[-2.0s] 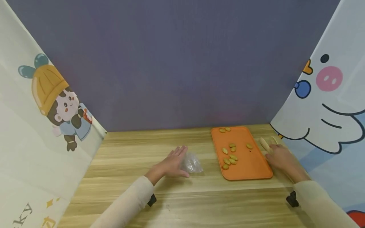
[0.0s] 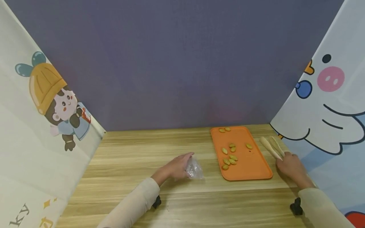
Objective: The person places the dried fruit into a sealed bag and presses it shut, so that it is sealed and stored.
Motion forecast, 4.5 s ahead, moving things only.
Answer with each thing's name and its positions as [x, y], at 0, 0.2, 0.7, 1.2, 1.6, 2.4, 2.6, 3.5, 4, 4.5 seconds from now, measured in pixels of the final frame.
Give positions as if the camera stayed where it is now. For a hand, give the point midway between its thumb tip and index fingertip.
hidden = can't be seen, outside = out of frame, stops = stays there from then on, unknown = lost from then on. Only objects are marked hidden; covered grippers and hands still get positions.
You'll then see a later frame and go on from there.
small clear plastic bag: [194, 168] [194, 168] [191, 164] [188, 160] stops
cream-colored tongs: [282, 159] [282, 158] [278, 153] [278, 153] [279, 155] [280, 156] [280, 156] [277, 155] [272, 154] [261, 152]
tan almond: [249, 146] [249, 146] [249, 146] [249, 146] [249, 146] [250, 146] [250, 145] [247, 143] [240, 142] [229, 141]
left hand: [193, 165] [193, 165] [192, 161] [188, 158] stops
right hand: [287, 159] [285, 156] [275, 150] [276, 151] [277, 156] [277, 157] [278, 157] [274, 156] [267, 154] [256, 152]

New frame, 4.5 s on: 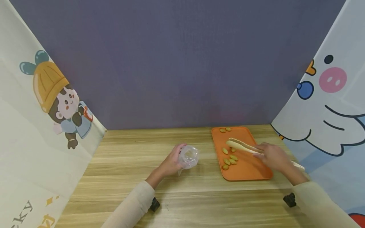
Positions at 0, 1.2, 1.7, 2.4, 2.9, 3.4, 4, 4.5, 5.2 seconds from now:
cream-colored tongs: [261, 153] [237, 153] [234, 155] [230, 154] [235, 152] [245, 150] [254, 154] [256, 156] [256, 157]
tan almond: [230, 141] [204, 145] [198, 148] hidden hidden hidden hidden hidden hidden
right hand: [257, 152] [233, 153] [228, 156] [224, 154] [229, 152] [239, 149] [248, 153] [250, 155] [250, 158]

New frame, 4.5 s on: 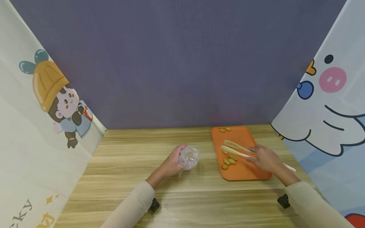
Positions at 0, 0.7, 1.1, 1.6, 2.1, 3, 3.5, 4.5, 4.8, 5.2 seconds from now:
cream-colored tongs: [255, 156] [255, 157] [255, 157] [255, 157] [255, 156] [251, 153] [247, 153] [236, 151] [233, 153] [230, 155]
tan almond: [225, 152] [225, 152] [224, 148] [225, 148] [224, 146] [219, 143] [215, 142] [201, 144] [197, 145] [193, 150]
right hand: [250, 155] [250, 158] [249, 157] [249, 158] [249, 155] [246, 153] [241, 152] [230, 153] [227, 154] [224, 157]

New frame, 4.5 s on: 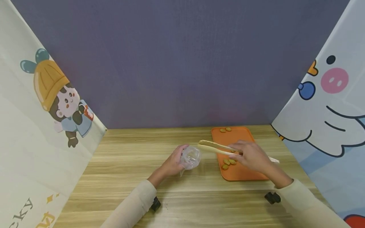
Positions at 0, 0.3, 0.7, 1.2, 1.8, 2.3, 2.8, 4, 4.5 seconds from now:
cream-colored tongs: [237, 152] [233, 154] [230, 156] [229, 156] [236, 153] [245, 151] [251, 150] [263, 157] [264, 158]
tan almond: [201, 144] [197, 146] [193, 150] hidden hidden hidden hidden hidden hidden
right hand: [230, 153] [227, 155] [224, 157] [224, 157] [229, 152] [238, 149] [245, 148] [259, 156] [260, 158]

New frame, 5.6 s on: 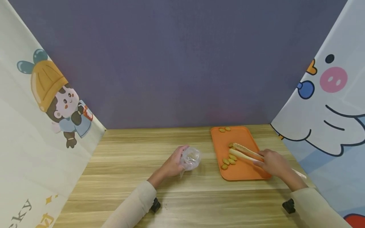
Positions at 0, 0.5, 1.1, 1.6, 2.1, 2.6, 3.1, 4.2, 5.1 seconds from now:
cream-colored tongs: [263, 160] [263, 159] [261, 157] [259, 156] [254, 155] [250, 154] [243, 154] [231, 159] [237, 153]
tan almond: [233, 149] [232, 148] [231, 145] [228, 143] [221, 143] [215, 143] [208, 143] [194, 151] hidden
right hand: [259, 161] [257, 161] [257, 158] [254, 156] [249, 154] [243, 154] [236, 155] [224, 160] [230, 153]

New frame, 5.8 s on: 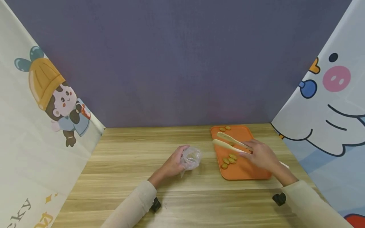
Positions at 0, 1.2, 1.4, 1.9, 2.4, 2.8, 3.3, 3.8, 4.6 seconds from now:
cream-colored tongs: [250, 151] [259, 156] [260, 156] [260, 156] [260, 156] [260, 156] [261, 155] [257, 154] [256, 153]
right hand: [244, 149] [255, 155] [256, 155] [256, 155] [256, 156] [256, 155] [257, 153] [253, 153] [252, 153]

